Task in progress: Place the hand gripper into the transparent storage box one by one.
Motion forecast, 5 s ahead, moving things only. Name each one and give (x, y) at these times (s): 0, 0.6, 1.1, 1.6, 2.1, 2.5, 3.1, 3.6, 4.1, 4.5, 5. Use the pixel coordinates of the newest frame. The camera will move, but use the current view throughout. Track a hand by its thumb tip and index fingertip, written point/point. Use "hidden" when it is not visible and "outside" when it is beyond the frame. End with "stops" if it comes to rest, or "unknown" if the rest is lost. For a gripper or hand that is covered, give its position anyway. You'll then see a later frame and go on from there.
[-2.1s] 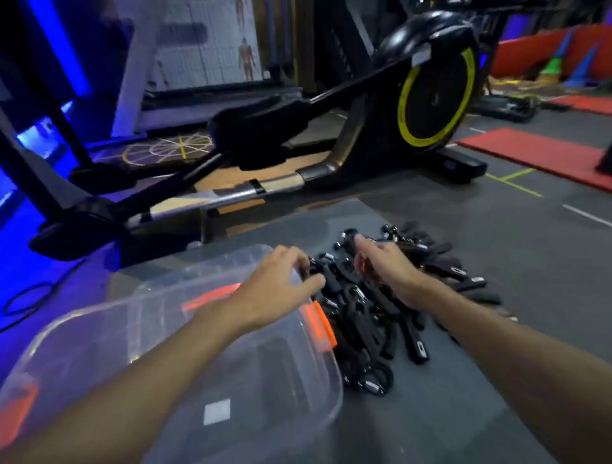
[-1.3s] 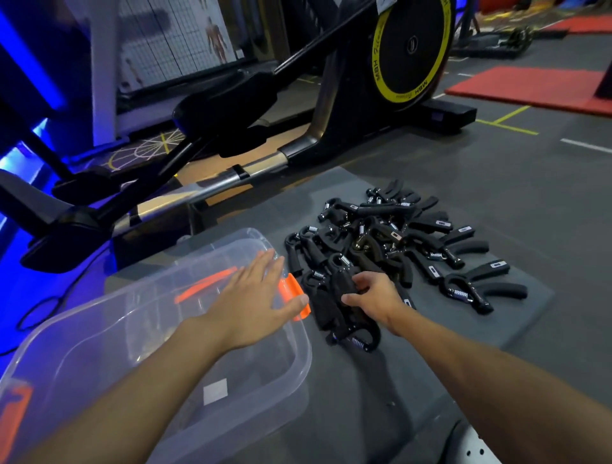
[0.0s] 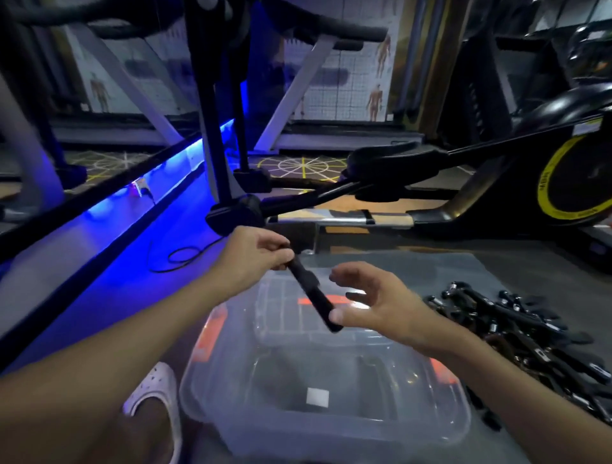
black hand gripper: (312, 290) (269, 320) (253, 366) (238, 374) (236, 376) (244, 360) stops
black hand gripper: hidden hidden hidden hidden hidden hidden (467, 369) (460, 373) (471, 369) (505, 314) (417, 302)
left hand: (287, 257)/(287, 246) (275, 291)/(273, 278) (240, 301)/(244, 288) (238, 302)/(241, 289) (241, 302)/(244, 292) (335, 285)/(334, 276) (470, 354)/(452, 323) (467, 351)/(452, 317) (462, 344)/(451, 318) (487, 293)/(478, 271) (421, 265)/(418, 251)
right hand: (328, 319)/(329, 271) (266, 341)/(264, 287) (244, 384)/(256, 339) (219, 393)/(240, 345) (229, 378)/(245, 347) (365, 281)/(361, 298) (484, 380)/(492, 387) (443, 378)/(479, 367) (461, 387)/(501, 365) (490, 367)/(531, 299) (404, 370)/(441, 267)

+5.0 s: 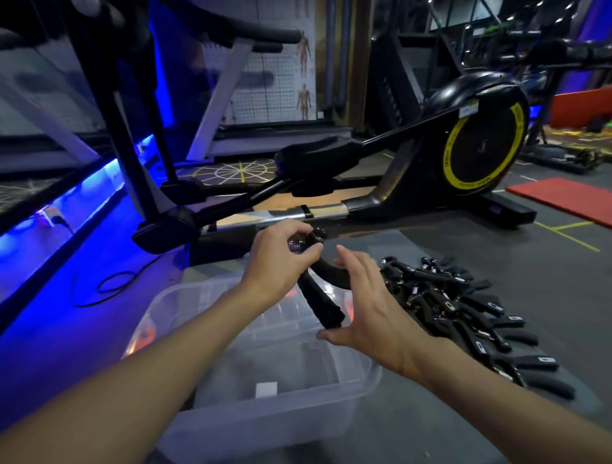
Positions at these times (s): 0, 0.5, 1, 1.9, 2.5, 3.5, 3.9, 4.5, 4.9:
black hand gripper: (320, 277) (259, 303) (219, 342) (194, 382) (192, 382) (196, 373) stops
left hand: (321, 245)/(318, 233) (254, 272)/(257, 257) (192, 289)/(196, 277) (174, 302)/(182, 297) (168, 313)/(175, 303) (350, 299)/(352, 287) (395, 314)/(388, 298) (393, 311)/(393, 299) (392, 312)/(393, 301)
right hand: (314, 339)/(333, 243) (247, 338)/(247, 255) (206, 365)/(210, 304) (175, 410)/(188, 353) (164, 409)/(184, 356) (394, 291)/(387, 290) (429, 320)/(448, 300) (419, 319)/(448, 291) (443, 306)/(446, 307)

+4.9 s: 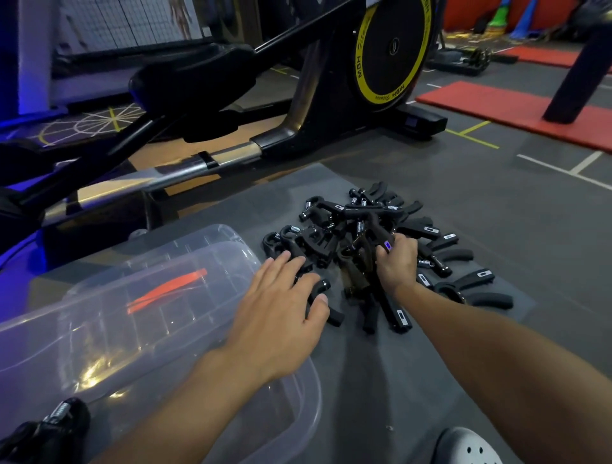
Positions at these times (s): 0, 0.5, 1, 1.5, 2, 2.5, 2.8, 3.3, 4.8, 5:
black hand gripper: (377, 239) (340, 181) (103, 200) outside outside (53, 458) (63, 460) (63, 462) hidden hidden
left hand: (322, 293)/(323, 268) (273, 225)/(268, 179) (43, 206)/(26, 164) outside outside outside outside outside (307, 277)/(312, 266) (305, 276)/(309, 269)
right hand: (383, 246)/(385, 246) (361, 199)/(361, 205) (149, 227)/(160, 252) outside outside outside/(39, 416) outside/(56, 416) outside/(61, 408) (350, 291)/(382, 262) (350, 290)/(381, 256)

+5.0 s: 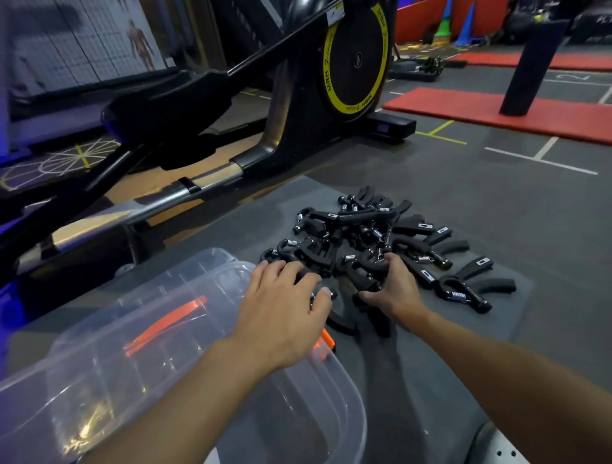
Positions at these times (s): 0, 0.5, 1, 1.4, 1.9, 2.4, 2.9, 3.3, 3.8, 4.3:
black hand gripper: (364, 272) (332, 238) outside outside outside outside outside outside outside outside
left hand: (324, 286)/(321, 279) (289, 236)/(284, 227) (89, 337)/(80, 321) (45, 343)/(36, 340) (29, 395)/(30, 374) outside outside outside outside outside
right hand: (359, 296)/(384, 258) (362, 293)/(359, 193) outside/(48, 365) outside outside/(13, 364) outside outside outside outside outside/(77, 460)

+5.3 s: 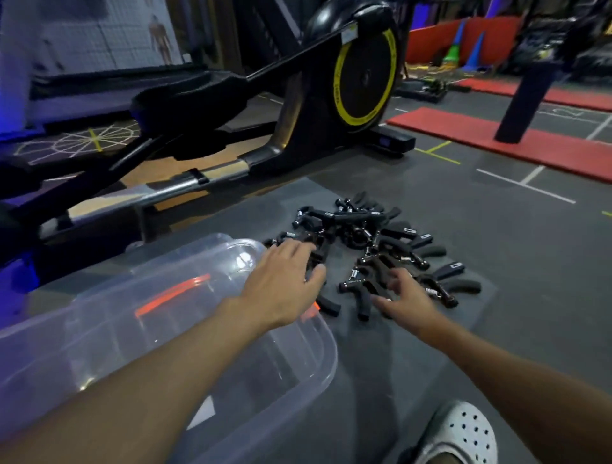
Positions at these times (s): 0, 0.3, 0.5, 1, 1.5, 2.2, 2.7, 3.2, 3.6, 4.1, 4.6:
black hand gripper: (365, 289) (367, 291) (367, 290) (369, 262) (254, 241) (119, 394) (125, 425) (137, 431) (139, 439) hidden hidden
black hand gripper: hidden (312, 246) (312, 246) (312, 246) (312, 246) (312, 246) (312, 246) (312, 246) (312, 246) (312, 246) (296, 240)
left hand: (322, 265)/(314, 251) (324, 274)/(321, 254) (323, 273)/(322, 256) (317, 270)/(315, 258) (232, 253)/(224, 224) (112, 362)/(111, 355) (121, 388)/(118, 383) (123, 394)/(122, 385) (139, 374)/(136, 351) (289, 247)/(284, 245) (289, 232)/(281, 222)
right hand: (368, 299)/(385, 276) (351, 313)/(384, 281) (352, 316)/(385, 280) (358, 295)/(388, 258) (262, 304)/(297, 225) (226, 346)/(248, 265) (224, 349)/(241, 275) (223, 351)/(241, 274) (228, 340)/(242, 272) (323, 263)/(330, 248) (283, 248)/(296, 226)

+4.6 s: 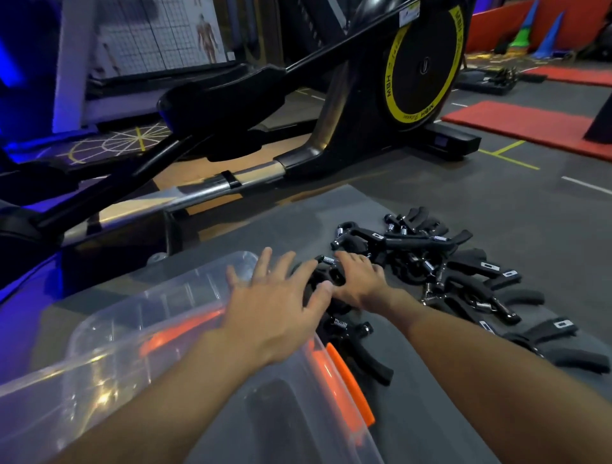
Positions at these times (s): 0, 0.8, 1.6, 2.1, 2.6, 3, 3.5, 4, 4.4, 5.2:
black hand gripper: (355, 346) (355, 346) (355, 346) (426, 457) (452, 437) (488, 358) (236, 437) outside outside outside
black hand gripper: (335, 272) (325, 294) (414, 392) (414, 392) (414, 392) hidden hidden hidden hidden hidden
left hand: (327, 281)/(317, 257) (323, 278)/(316, 255) (389, 362)/(371, 321) (380, 355)/(363, 330) (383, 361)/(381, 344) (454, 356)/(446, 322) (252, 400)/(252, 365) outside outside outside/(123, 440)
right hand: (317, 283)/(335, 253) (309, 321)/(312, 288) (408, 459)/(447, 374) outside/(444, 397) outside/(465, 377) outside/(567, 279) outside/(219, 320) (232, 452)/(257, 329) (238, 444)/(253, 341) (245, 442)/(252, 346)

